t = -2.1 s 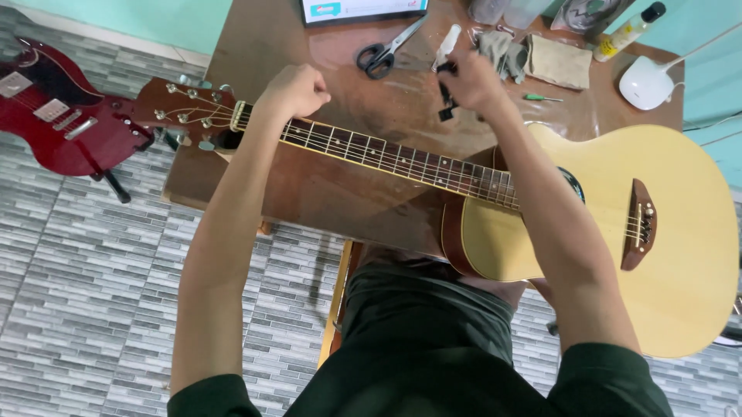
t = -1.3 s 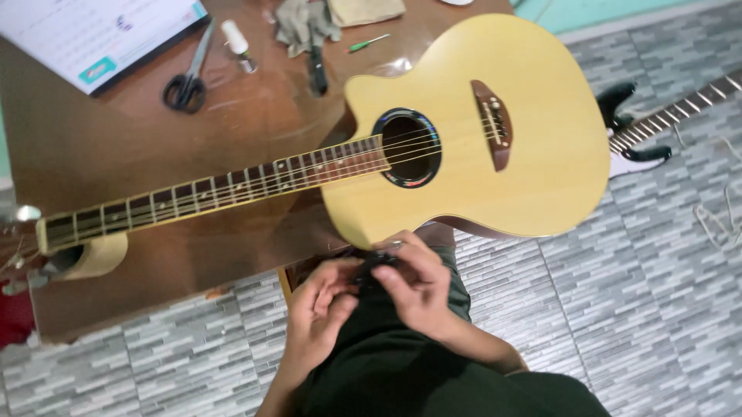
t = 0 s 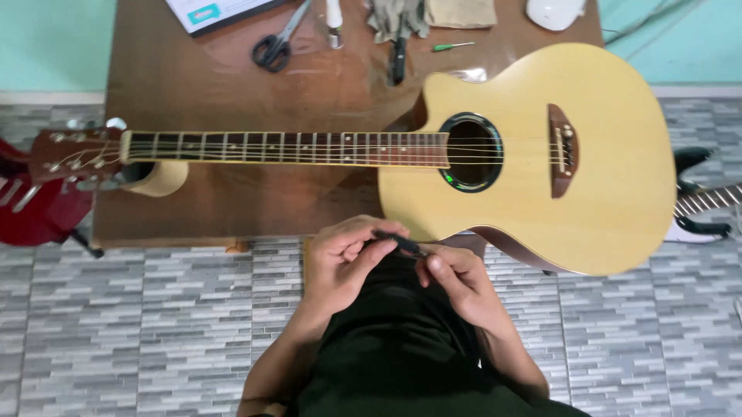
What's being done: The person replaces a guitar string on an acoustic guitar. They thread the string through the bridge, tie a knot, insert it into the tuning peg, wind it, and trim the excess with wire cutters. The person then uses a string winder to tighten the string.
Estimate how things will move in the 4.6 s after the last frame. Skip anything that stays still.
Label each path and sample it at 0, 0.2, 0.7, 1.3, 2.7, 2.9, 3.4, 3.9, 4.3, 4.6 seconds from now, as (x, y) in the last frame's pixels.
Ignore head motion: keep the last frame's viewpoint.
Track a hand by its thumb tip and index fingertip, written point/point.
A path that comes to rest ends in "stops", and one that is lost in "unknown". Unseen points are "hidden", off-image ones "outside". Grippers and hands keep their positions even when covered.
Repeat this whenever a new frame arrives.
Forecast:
black string winder tool: (415, 249) (459, 240) (643, 137) (624, 119) (631, 141) (618, 152) (575, 172) (597, 177) (584, 175) (591, 183)
left hand: (398, 242)/(402, 226) (419, 246)/(423, 225) (535, 134)/(544, 128) (561, 119)/(566, 126) (556, 127)/(566, 125) (561, 124)/(567, 126) (571, 116)/(566, 120) (539, 47)/(533, 48) (456, 63)/(466, 61) (462, 48)/(460, 53)
right hand: (430, 254)/(414, 278) (457, 250)/(446, 231) (618, 130)/(621, 133) (595, 124)/(608, 124) (609, 141)/(619, 137) (603, 156)/(605, 153) (571, 189)/(587, 153) (596, 185)/(610, 166) (581, 187)/(596, 167) (588, 191)/(601, 174)

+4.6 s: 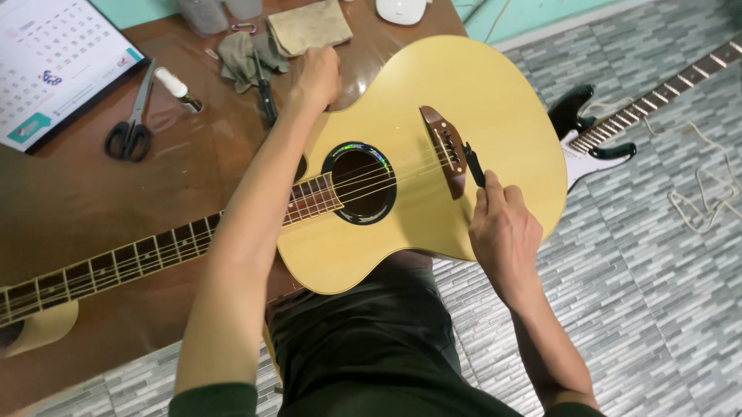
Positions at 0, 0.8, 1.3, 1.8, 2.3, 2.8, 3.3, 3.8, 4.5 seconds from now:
black string winder tool: (482, 185) (482, 179) (479, 123) (460, 114) (466, 104) (482, 108) (477, 133) (465, 114) (465, 114)
thin metal guitar string: hidden (213, 216) (209, 219) (213, 217) (207, 219) (212, 215) (219, 211) (215, 210) (283, 199)
left hand: (329, 77)/(330, 83) (431, 117)/(428, 126) (431, 102)/(430, 115) (432, 116)/(432, 127) (438, 107)/(418, 123) (427, 104)/(400, 121) (402, 128)/(404, 135) (427, 120)/(424, 127) (265, 222)/(269, 199)
right hand: (482, 193)/(490, 172) (481, 183)/(488, 166) (450, 130)/(462, 127) (454, 125)/(456, 128) (451, 107)/(467, 123) (478, 107)/(483, 123) (479, 141)/(485, 129) (447, 130)/(436, 121) (454, 121)/(456, 124)

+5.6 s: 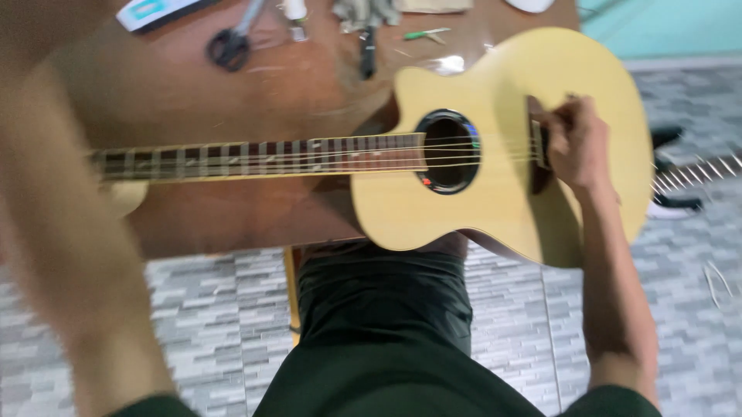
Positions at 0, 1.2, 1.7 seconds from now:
left hand: (192, 52)/(125, 93) (376, 252)/(378, 247) (377, 249)/(378, 245)
right hand: (547, 113)/(557, 115) (562, 118)/(562, 127) (579, 116)/(576, 124)

